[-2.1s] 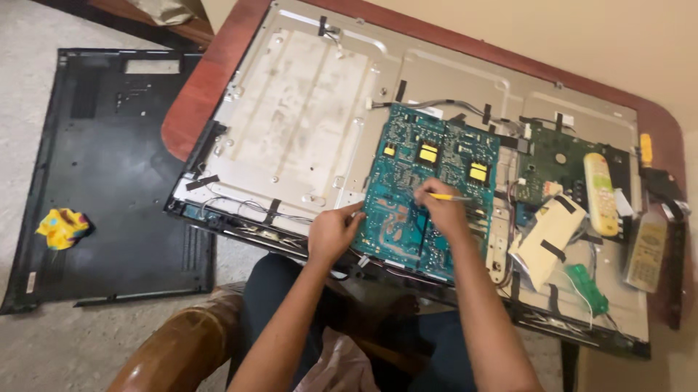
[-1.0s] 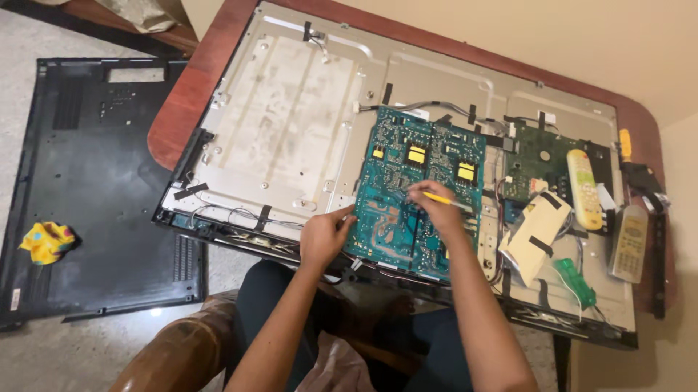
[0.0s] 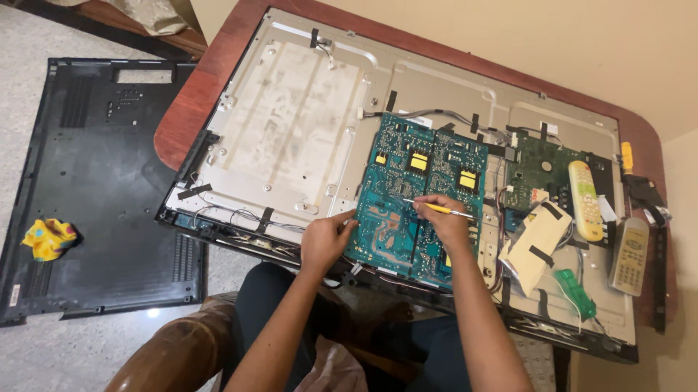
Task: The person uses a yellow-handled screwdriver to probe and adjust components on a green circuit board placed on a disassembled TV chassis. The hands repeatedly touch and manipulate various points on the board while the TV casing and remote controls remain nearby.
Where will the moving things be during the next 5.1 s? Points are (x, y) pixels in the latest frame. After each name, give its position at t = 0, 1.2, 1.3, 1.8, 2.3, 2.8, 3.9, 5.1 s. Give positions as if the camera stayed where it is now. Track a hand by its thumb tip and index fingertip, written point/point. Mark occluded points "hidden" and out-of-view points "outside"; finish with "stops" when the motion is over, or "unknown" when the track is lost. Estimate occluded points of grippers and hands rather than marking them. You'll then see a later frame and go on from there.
yellow-handled screwdriver: (438, 208) (438, 207) (438, 211) (437, 206) (436, 214) (432, 202) (437, 213) (422, 203)
right hand: (417, 205)/(416, 199) (419, 202)/(417, 200) (417, 208)/(416, 207) (416, 202)/(416, 201) (411, 205)/(413, 204) (412, 201)/(414, 202) (413, 204)/(414, 203) (403, 201)/(407, 201)

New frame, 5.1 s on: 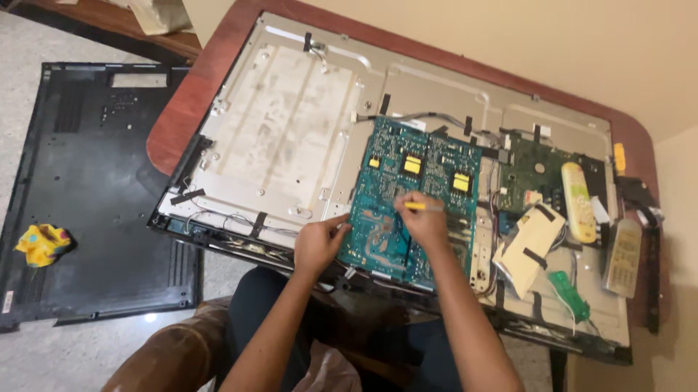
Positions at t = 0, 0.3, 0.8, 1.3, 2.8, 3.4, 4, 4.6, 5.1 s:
yellow-handled screwdriver: (417, 206) (416, 203) (421, 204) (424, 209) (432, 219) (432, 218) (425, 221) (429, 220) (421, 213)
right hand: (397, 204)/(402, 204) (398, 203)/(400, 202) (402, 200)/(405, 201) (401, 203)/(407, 203) (411, 212)/(415, 211) (409, 209)/(413, 210) (407, 212)/(410, 211) (407, 210)/(410, 213) (404, 207)/(407, 207)

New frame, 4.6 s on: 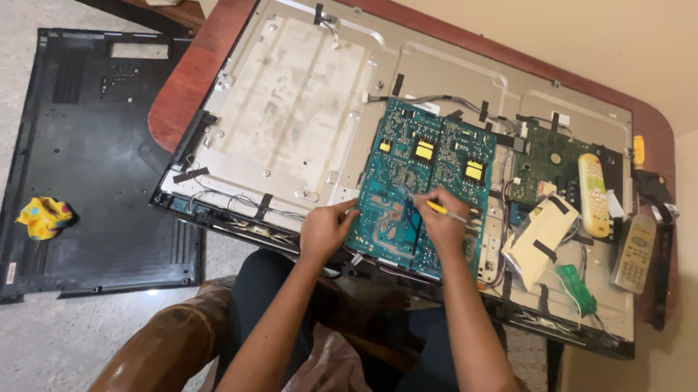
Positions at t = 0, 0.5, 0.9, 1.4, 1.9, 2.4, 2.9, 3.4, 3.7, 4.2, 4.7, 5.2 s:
yellow-handled screwdriver: (438, 208) (431, 201) (436, 207) (436, 200) (438, 209) (431, 201) (436, 208) (429, 202) (427, 199) (436, 204) (433, 209) (432, 197)

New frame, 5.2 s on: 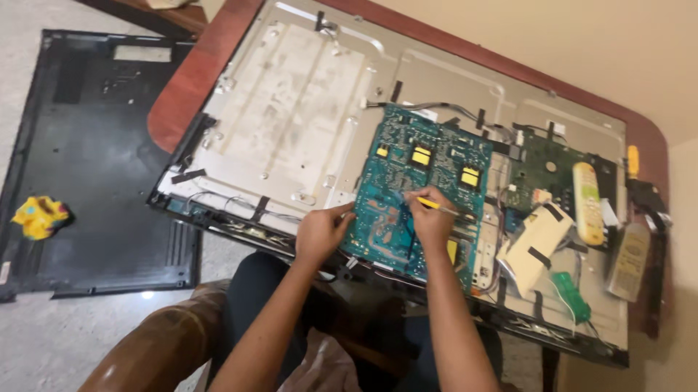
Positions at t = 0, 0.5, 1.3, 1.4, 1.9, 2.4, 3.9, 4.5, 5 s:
yellow-handled screwdriver: (429, 203) (432, 215) (426, 207) (425, 215) (424, 208) (432, 215) (361, 166) (365, 160) (368, 161)
orange toothbrush: hidden hidden hidden hidden hidden hidden (469, 285) (447, 294) (448, 249)
left hand: (353, 216)/(352, 205) (352, 215)/(351, 203) (346, 218)/(344, 208) (347, 216)/(343, 205) (348, 215)/(346, 203) (375, 201)/(376, 170) (353, 181)/(359, 178) stops
right hand: (410, 198)/(415, 200) (411, 201)/(415, 204) (407, 201)/(413, 204) (407, 203)/(410, 206) (404, 196)/(413, 201) (410, 201)/(413, 204) (472, 279)/(478, 270) (477, 319)/(478, 305) (487, 276)/(480, 267)

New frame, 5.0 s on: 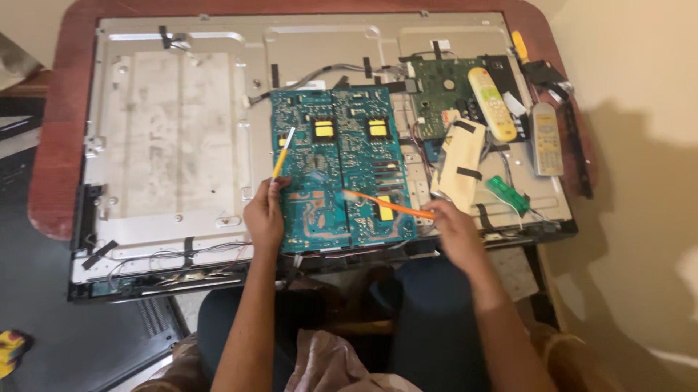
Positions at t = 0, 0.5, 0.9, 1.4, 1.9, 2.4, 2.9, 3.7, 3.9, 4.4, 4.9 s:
yellow-handled screwdriver: (280, 161) (287, 161) (287, 160) (287, 162) (288, 162) (286, 162) (282, 163) (332, 171) (335, 179) (365, 163) (367, 170)
orange toothbrush: (393, 206) (366, 179) (339, 194) (353, 206) (336, 216) (420, 165) (425, 175) (429, 198) stops
left hand: (273, 182)/(283, 179) (279, 182)/(286, 178) (278, 181)/(284, 177) (277, 183)/(286, 179) (277, 183)/(285, 180) (277, 184)/(284, 180) (273, 183)/(281, 180) (295, 188)/(293, 182) (298, 189)/(292, 181) (294, 187)/(287, 175) (282, 190)/(280, 177)
right hand: (435, 214)/(427, 209) (387, 204)/(375, 188) (378, 209)/(363, 193) (398, 207)/(390, 204) (374, 227)/(361, 222) (425, 197)/(423, 193) (441, 203)/(441, 187) (323, 180)/(322, 174) (321, 187)/(325, 178) (342, 165)/(339, 161) (346, 171)/(345, 171)

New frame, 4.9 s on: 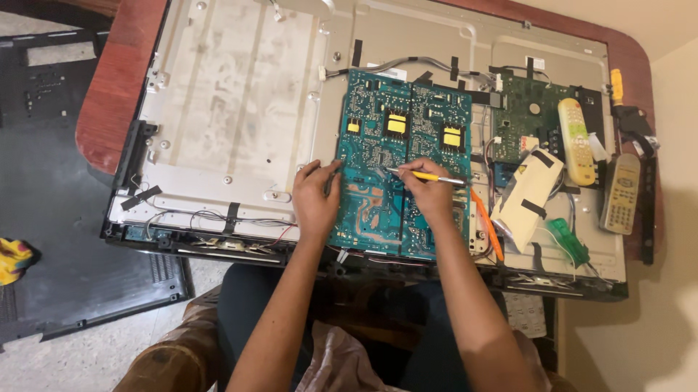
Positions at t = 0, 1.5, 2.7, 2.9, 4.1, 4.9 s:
yellow-handled screwdriver: (426, 176) (415, 177) (426, 163) (414, 167) (417, 173) (426, 166)
right hand: (403, 172)/(402, 171) (395, 166)/(395, 168) (397, 165)/(394, 154) (391, 166)/(391, 159) (392, 168)/(393, 169) (392, 167)/(389, 157)

